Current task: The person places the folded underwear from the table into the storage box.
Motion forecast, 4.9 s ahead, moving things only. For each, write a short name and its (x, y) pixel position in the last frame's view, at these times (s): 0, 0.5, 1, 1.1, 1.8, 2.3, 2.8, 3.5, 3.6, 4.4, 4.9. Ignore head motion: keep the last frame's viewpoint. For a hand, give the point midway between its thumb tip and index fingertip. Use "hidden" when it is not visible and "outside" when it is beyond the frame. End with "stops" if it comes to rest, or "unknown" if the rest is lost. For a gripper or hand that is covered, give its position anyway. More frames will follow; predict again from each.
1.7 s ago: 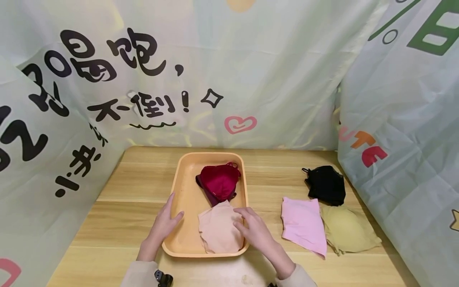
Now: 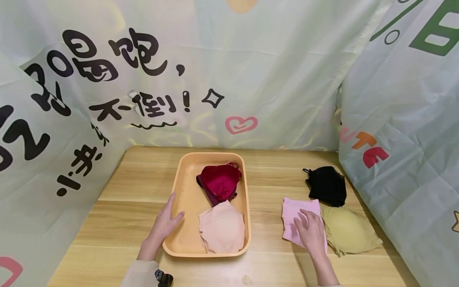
folded pink bra: (304, 225) (304, 225) (303, 224) (303, 224) (302, 225) (301, 226) (301, 226) (300, 228) (299, 228) (298, 222) (297, 215)
right hand: (303, 216) (310, 217) (313, 219) (313, 219) (311, 218) (313, 217) (315, 217) (314, 217) (313, 217) (312, 213) (314, 208)

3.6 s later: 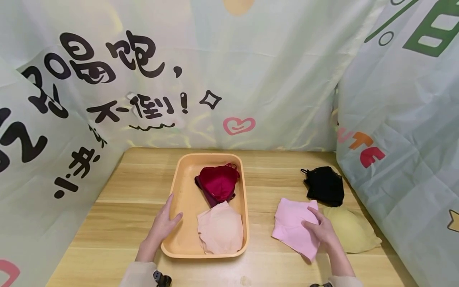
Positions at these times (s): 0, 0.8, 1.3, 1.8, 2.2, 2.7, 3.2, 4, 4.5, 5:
folded pink bra: (297, 228) (296, 222) (294, 215) (288, 211) (282, 209) (274, 208) (264, 207) (240, 210) (227, 213) (222, 218)
right hand: (311, 217) (309, 213) (312, 208) (308, 203) (303, 200) (294, 198) (284, 198) (257, 199) (243, 204) (235, 209)

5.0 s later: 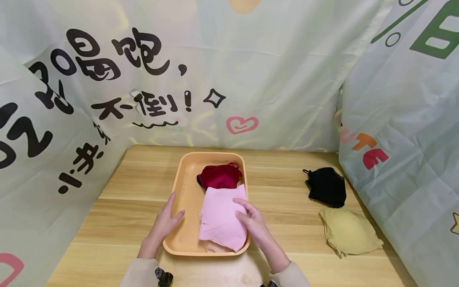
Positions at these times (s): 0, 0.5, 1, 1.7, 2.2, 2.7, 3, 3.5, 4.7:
folded pink bra: (224, 217) (223, 222) (222, 223) (217, 223) stops
right hand: (238, 208) (234, 213) (233, 214) (238, 210) (240, 211) (243, 210) (247, 210) (256, 210) (284, 214)

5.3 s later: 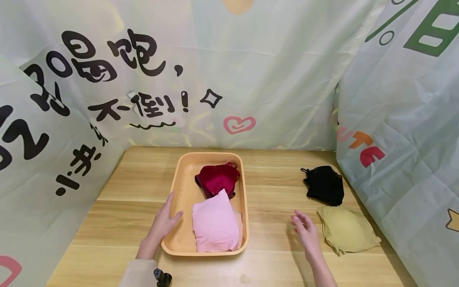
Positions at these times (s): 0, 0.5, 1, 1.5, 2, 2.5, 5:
folded yellow bra: (346, 230) (346, 230) (346, 230) (346, 230) (346, 230) (345, 229) (334, 232)
right hand: (299, 215) (312, 213) (328, 211) (348, 214) (367, 216) (371, 220) (355, 221)

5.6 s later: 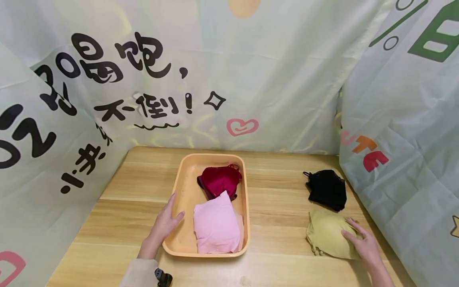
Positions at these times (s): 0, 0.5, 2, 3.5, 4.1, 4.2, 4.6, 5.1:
folded yellow bra: (334, 234) (327, 231) (299, 227) (267, 216) (254, 215) (251, 216) (241, 216) (230, 218)
right hand: (352, 224) (348, 222) (323, 217) (288, 208) (274, 205) (271, 205) (261, 205) (249, 207)

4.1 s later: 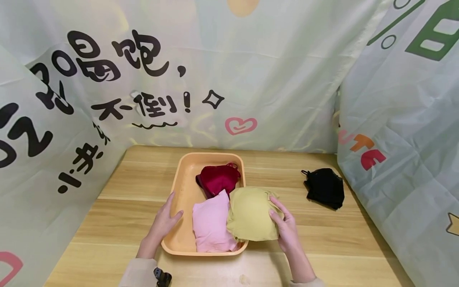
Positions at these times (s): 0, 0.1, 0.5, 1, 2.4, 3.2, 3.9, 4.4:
folded yellow bra: (253, 214) (250, 215) (240, 215) (229, 217) (213, 220) (215, 226) stops
right hand: (273, 204) (270, 204) (260, 204) (248, 206) (229, 208) (229, 213) (241, 214) (254, 210)

